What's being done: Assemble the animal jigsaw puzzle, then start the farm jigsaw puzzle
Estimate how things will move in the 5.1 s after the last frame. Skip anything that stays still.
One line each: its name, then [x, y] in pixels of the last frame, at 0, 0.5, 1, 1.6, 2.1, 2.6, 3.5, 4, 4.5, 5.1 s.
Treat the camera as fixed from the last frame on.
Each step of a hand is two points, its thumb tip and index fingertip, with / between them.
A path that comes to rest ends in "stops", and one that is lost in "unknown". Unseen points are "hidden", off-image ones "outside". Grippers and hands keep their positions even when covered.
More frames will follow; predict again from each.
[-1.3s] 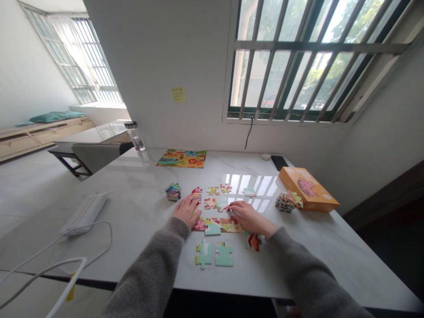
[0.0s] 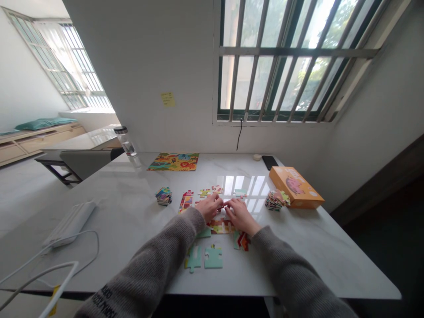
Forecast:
green and red corner puzzle piece: [222, 205] [219, 205] [207, 203] [196, 196] [189, 191] stops
left hand: [214, 209]/[221, 206] [212, 214]/[219, 211] [200, 210]/[206, 206] [187, 203]/[192, 193] [186, 208]/[190, 200] [189, 206]/[189, 201] [191, 204]/[192, 193] [191, 204]/[191, 193] [191, 205]/[194, 195] [207, 272]/[218, 250]
right hand: [226, 207]/[223, 206] [222, 207]/[224, 212] [208, 210]/[205, 201] [198, 198]/[199, 195] [193, 192]/[193, 190] [195, 191]/[190, 191] [195, 191]/[189, 192] [218, 197]/[211, 195] [231, 214]/[223, 210] [231, 214]/[223, 211]

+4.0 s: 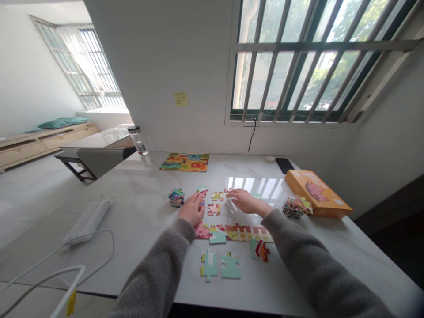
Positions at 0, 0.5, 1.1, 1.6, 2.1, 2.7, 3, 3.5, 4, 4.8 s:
mint green puzzle piece: [231, 266] [231, 266] [232, 267] [234, 247] [243, 242] [250, 248] [247, 247] [242, 244] stops
red and orange roof puzzle piece: [260, 250] [260, 250] [260, 250] [260, 250] [260, 250] [260, 250] [265, 254] [236, 224] [230, 216] [204, 205]
left hand: [204, 206]/[203, 195] [204, 208]/[207, 197] [224, 282]/[235, 258] [223, 258]/[236, 240] [237, 251]/[243, 238] [255, 260]/[258, 243] [256, 256]/[265, 251] [234, 221]/[235, 210] [227, 223]/[229, 209] [204, 206]/[204, 199]
right hand: [233, 200]/[225, 198] [248, 219]/[238, 215] [248, 220]/[239, 216] [247, 219]/[239, 215] [249, 216]/[241, 213] [251, 215]/[243, 211] [251, 215]/[243, 210] [244, 215]/[238, 217] [232, 212]/[236, 219] [220, 199]/[216, 195]

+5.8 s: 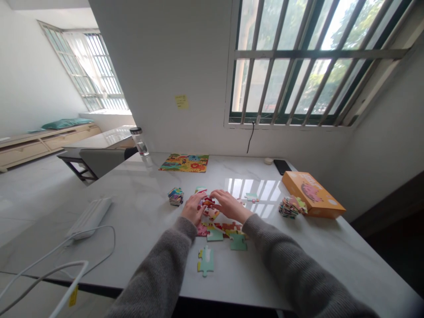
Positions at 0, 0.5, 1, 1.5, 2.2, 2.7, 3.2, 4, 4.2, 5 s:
red and orange roof puzzle piece: [207, 202] [207, 192] [206, 191] [211, 192] stops
mint green puzzle piece: [215, 234] [215, 234] [215, 234] [215, 234] [215, 234] [215, 234] [223, 225] [231, 213] [231, 208] [231, 207]
left hand: [203, 205]/[207, 196] [202, 208]/[203, 198] [202, 208]/[203, 199] [202, 208]/[204, 199] [205, 210]/[207, 203] [208, 242]/[214, 228] [213, 232]/[223, 217] [225, 212]/[228, 205] [227, 213]/[228, 201] [224, 216]/[228, 202]
right hand: [211, 206]/[209, 200] [212, 192]/[208, 190] [215, 196]/[206, 192] [238, 202]/[231, 201] [247, 209]/[238, 205] [244, 210]/[236, 207] [237, 211]/[230, 203] [235, 210]/[237, 214] [233, 211]/[233, 213] [238, 215]/[233, 203]

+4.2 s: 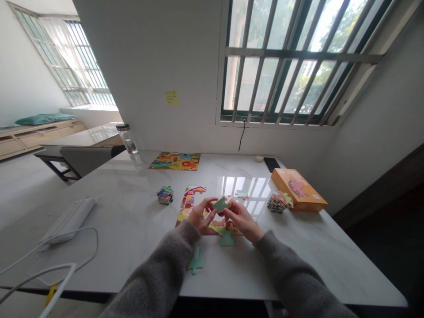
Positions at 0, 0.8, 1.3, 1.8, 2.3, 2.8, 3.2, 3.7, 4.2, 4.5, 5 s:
mint green puzzle piece: [221, 205] [221, 204] [222, 208] [221, 208] [216, 192] [211, 188] stops
left hand: [217, 210]/[218, 199] [214, 213]/[218, 199] [212, 214]/[217, 206] [200, 198]/[202, 190] [201, 199]/[204, 191] [201, 200]/[203, 191] [202, 200]/[203, 191] [201, 199]/[203, 192] [201, 205]/[205, 201] [196, 216]/[206, 206] [199, 212]/[206, 206]
right hand: [222, 208]/[223, 210] [227, 211]/[223, 200] [226, 214]/[221, 205] [225, 214]/[220, 207] [217, 195]/[212, 190] [215, 191]/[208, 188] [215, 191]/[208, 190] [222, 193]/[213, 183] [231, 205]/[224, 203] [232, 209]/[224, 204] [235, 204]/[227, 200]

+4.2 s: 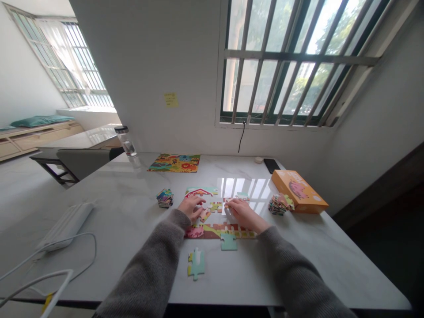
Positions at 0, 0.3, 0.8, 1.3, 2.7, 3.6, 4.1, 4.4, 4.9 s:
mint puzzle piece with yellow edge: [196, 263] [196, 263] [196, 263] [196, 263] [196, 263] [195, 266] [204, 240] [214, 221] [216, 212]
left hand: [201, 208]/[205, 204] [196, 219]/[206, 209] [199, 215]/[207, 209] [206, 215]/[211, 212] [198, 211]/[202, 205] [199, 213]/[202, 211] [207, 212]/[207, 218] [215, 219]/[208, 220] [209, 207]/[205, 209]
right hand: [232, 208]/[224, 205] [233, 211]/[224, 206] [235, 206]/[227, 203] [233, 209]/[228, 209] [233, 211]/[227, 209] [199, 277]/[201, 254] [209, 235]/[208, 234] [218, 219]/[216, 214] [218, 221]/[215, 212]

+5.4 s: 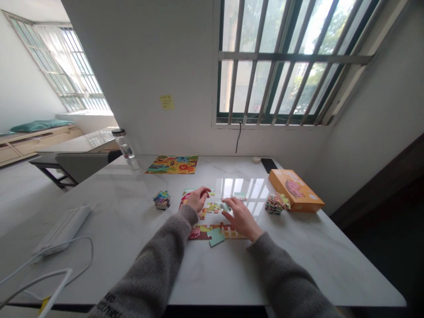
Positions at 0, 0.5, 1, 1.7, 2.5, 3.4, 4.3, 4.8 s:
mint green puzzle piece: [216, 237] [216, 237] [216, 237] [216, 237] [216, 237] [216, 237] [218, 211] [220, 209]
mint puzzle piece with yellow edge: [225, 207] [224, 196] [217, 192] stops
left hand: [206, 193]/[211, 193] [204, 199]/[212, 195] [211, 200]/[214, 194] [213, 202]/[216, 195] [209, 211]/[213, 205] [210, 212]/[213, 206] [215, 202]/[218, 204] [219, 205]/[220, 202]
right hand: [223, 211]/[221, 202] [224, 199]/[222, 194] [220, 194]/[215, 191] [224, 194]/[217, 189] [232, 214]/[225, 207] [228, 216]/[224, 213] [223, 211]/[227, 215] [224, 210]/[229, 216]

